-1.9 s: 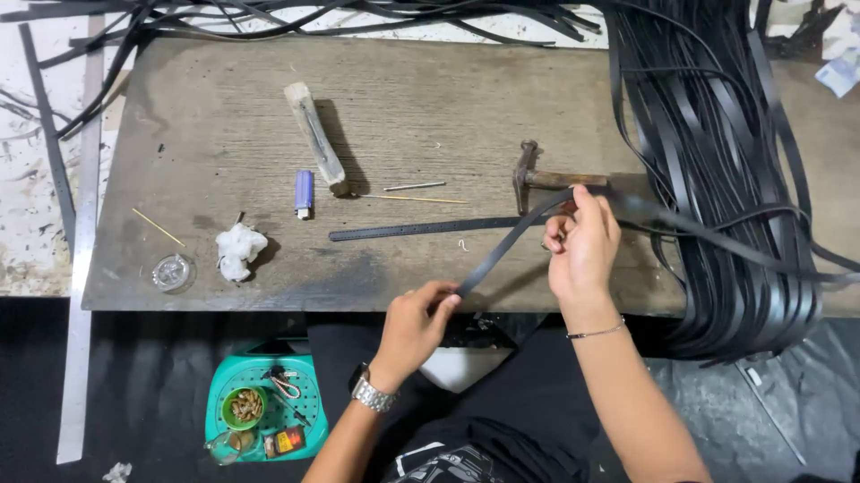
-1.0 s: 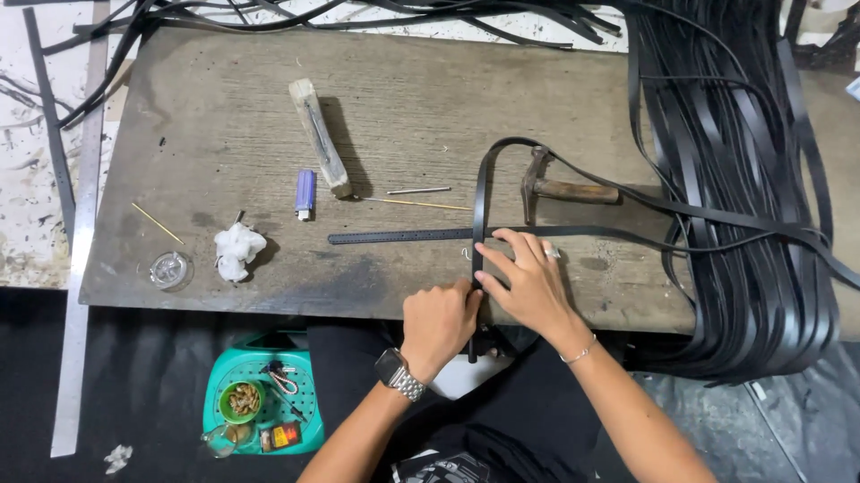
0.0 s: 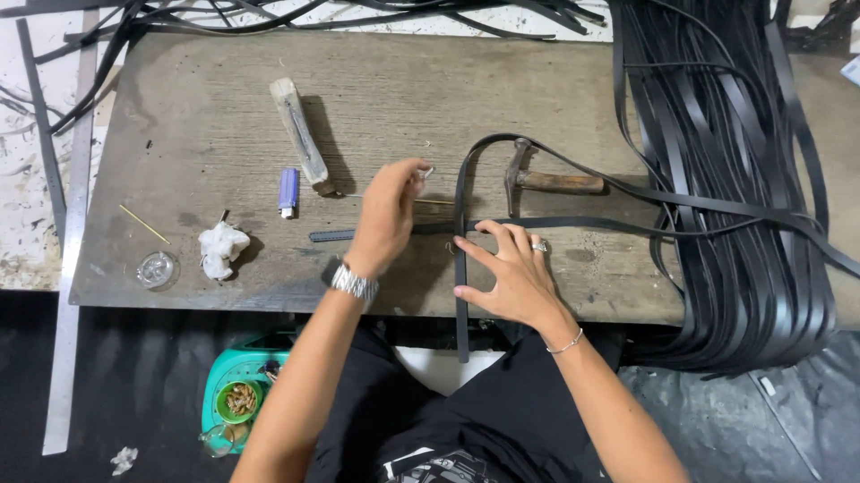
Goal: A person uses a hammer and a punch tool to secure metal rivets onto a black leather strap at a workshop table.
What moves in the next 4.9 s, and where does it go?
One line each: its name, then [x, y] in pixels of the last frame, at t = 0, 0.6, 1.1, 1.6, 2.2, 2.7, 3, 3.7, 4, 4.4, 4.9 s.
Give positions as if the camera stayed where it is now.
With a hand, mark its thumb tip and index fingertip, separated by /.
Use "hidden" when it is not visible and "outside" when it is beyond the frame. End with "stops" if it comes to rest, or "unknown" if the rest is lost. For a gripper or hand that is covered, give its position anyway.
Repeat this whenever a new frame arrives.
wooden-handled hammer: [544, 181] [544, 181] [544, 181] [544, 181] [544, 181] [544, 181] [544, 181] [544, 181] [538, 180] [536, 190] [511, 248]
thin metal punch tool: [425, 174] [413, 235] [411, 233] [415, 236] [438, 233] [441, 233] [443, 234] [448, 245] [452, 249] stops
left hand: [418, 184]/[427, 170] [413, 235]/[418, 225] [413, 239]/[413, 216] [422, 237]/[420, 224] [444, 236]/[441, 228] [449, 239]/[448, 231] [454, 240]/[451, 234] [459, 255]/[451, 250] [459, 260]/[451, 256] stops
right hand: [458, 293]/[458, 245] [453, 295]/[454, 245] [451, 285]/[456, 242] [451, 284]/[457, 244] [451, 295]/[460, 249] [452, 294]/[459, 247] [451, 293]/[458, 245] [463, 276]/[469, 236] [545, 202]/[552, 171] [539, 201]/[551, 179] [513, 270]/[523, 247]

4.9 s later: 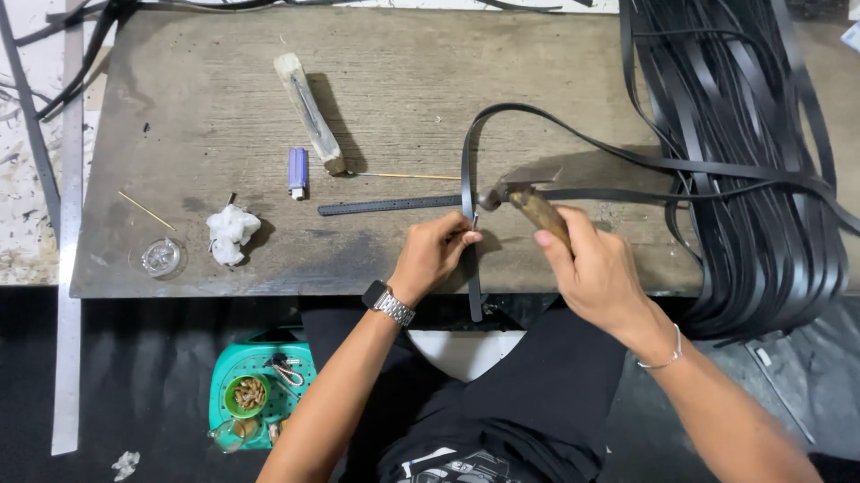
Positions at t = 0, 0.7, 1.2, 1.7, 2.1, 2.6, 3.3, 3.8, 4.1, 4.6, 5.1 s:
wooden-handled hammer: [540, 212] [520, 230] [536, 209] [554, 158] [568, 171] stops
thin metal punch tool: [474, 224] [476, 228] [475, 226] [472, 223] [451, 203] [463, 208] [465, 211] [469, 215] [468, 214] [467, 216] [471, 224]
left hand: [475, 236]/[469, 234] [475, 239]/[466, 238] [476, 237]/[467, 237] [476, 236]/[468, 233] [465, 210]/[459, 217] [472, 218]/[465, 221] [476, 222]/[468, 223] [476, 226]/[468, 226] [474, 224]/[468, 224] [474, 227]/[466, 227] [477, 234]/[468, 235]
right hand: [539, 237]/[546, 215] [524, 253]/[530, 233] [543, 234]/[541, 223] [535, 199]/[545, 164] [467, 263]/[475, 215] [464, 265]/[476, 218] [466, 266]/[476, 217] [466, 266]/[475, 218] [465, 267]/[475, 219] [465, 268]/[474, 219] [562, 190]/[583, 167]

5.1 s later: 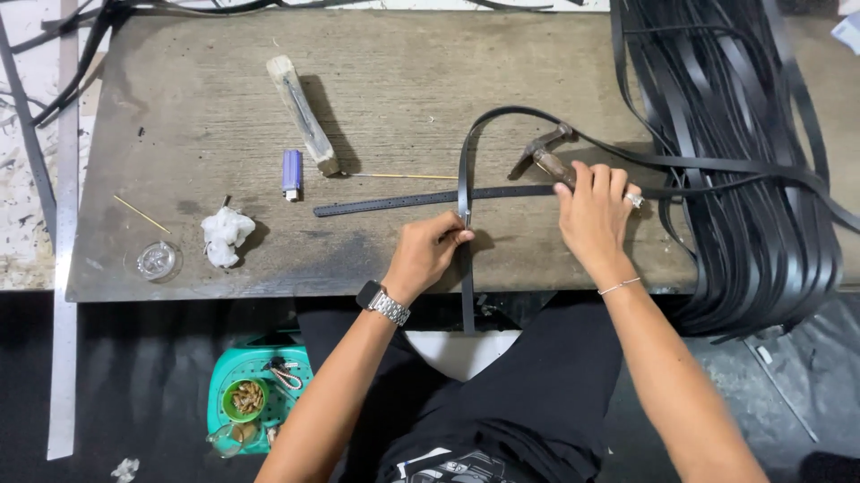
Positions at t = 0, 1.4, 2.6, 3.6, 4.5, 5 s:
wooden-handled hammer: [559, 169] [559, 175] [554, 175] [551, 173] [558, 224] [554, 174]
right hand: [557, 190]/[577, 166] [560, 194]/[573, 174] [458, 270]/[467, 220] [544, 204]/[559, 178] [562, 255]/[572, 230] [558, 197]/[571, 176]

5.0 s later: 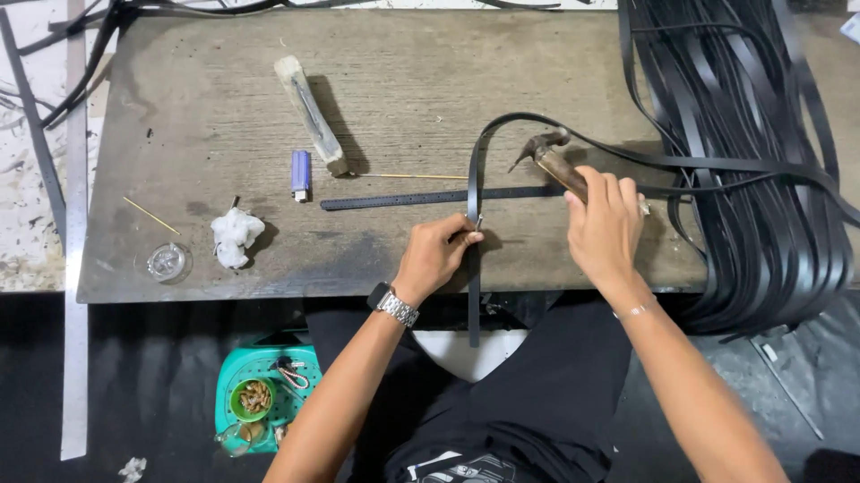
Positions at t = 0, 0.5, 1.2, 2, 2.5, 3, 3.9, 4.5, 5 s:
thin metal punch tool: [478, 225] [469, 218] [463, 212] [465, 214] [470, 221] [476, 225] [478, 226] [475, 224] [457, 211]
left hand: [480, 236]/[474, 234] [479, 226]/[473, 229] [475, 222]/[469, 223] [476, 223]/[470, 223] [479, 230]/[473, 229] [478, 233]/[474, 230] [479, 235]/[473, 233] [478, 235]/[471, 231] [470, 220]/[464, 224]
right hand: [567, 195]/[580, 174] [473, 257]/[475, 212] [467, 268]/[475, 220] [468, 269]/[476, 222] [505, 224]/[514, 193] [560, 194]/[574, 190] [575, 207]/[585, 199] [471, 252]/[471, 208] [468, 265]/[474, 214]

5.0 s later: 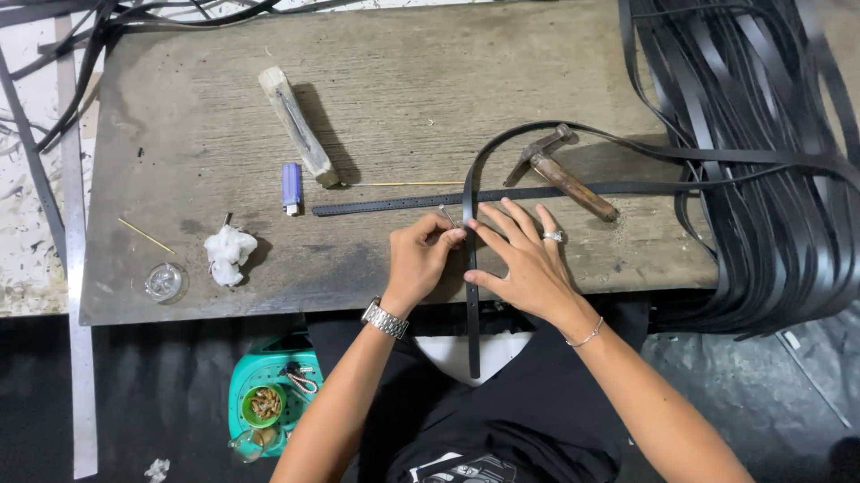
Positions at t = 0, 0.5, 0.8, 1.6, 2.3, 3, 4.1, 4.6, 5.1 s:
thin metal punch tool: [450, 221] [457, 222] [458, 222] [445, 216] [430, 208] [426, 205] stops
left hand: [464, 230]/[458, 234] [467, 230]/[462, 235] [468, 230]/[462, 235] [459, 222]/[456, 227] [443, 213]/[442, 221] [439, 211]/[440, 221] stops
right hand: [463, 277]/[468, 223] [462, 278]/[469, 226] [461, 279]/[469, 226] [461, 279]/[469, 226] [461, 278]/[458, 241] [463, 277]/[457, 237] [452, 242]/[464, 234] [455, 231]/[460, 233] [456, 232]/[461, 238]

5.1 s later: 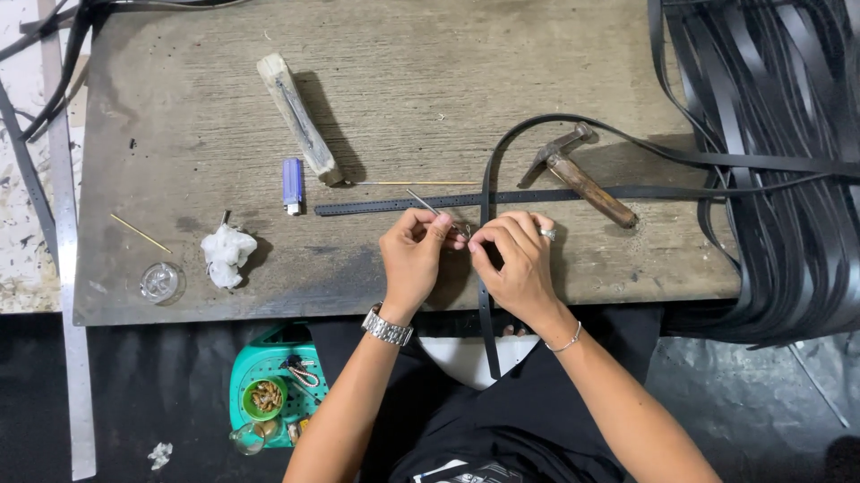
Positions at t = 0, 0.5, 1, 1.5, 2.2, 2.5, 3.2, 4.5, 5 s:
long black leather strap: [543, 118] [539, 117] [542, 120] [548, 128] [550, 126] [551, 125] [547, 130] stops
wooden-handled hammer: [575, 177] [575, 177] [575, 177] [575, 177] [575, 177] [575, 177] [575, 177] [563, 238] [581, 174]
thin metal punch tool: [433, 209] [406, 208] [412, 209] [461, 219] [475, 225] [478, 226] [484, 235] stops
left hand: [445, 214]/[447, 222] [419, 209]/[423, 216] [424, 208]/[424, 215] [477, 228]/[470, 232] [489, 236]/[482, 235] [488, 238]/[481, 238] [489, 242]/[484, 243] stops
right hand: [469, 239]/[474, 245] [467, 242]/[463, 241] [483, 268]/[489, 228] [482, 279]/[490, 237] [482, 280]/[492, 237] [483, 279]/[491, 234] [526, 233]/[534, 210] [569, 270]/[580, 240] [536, 222]/[551, 187]

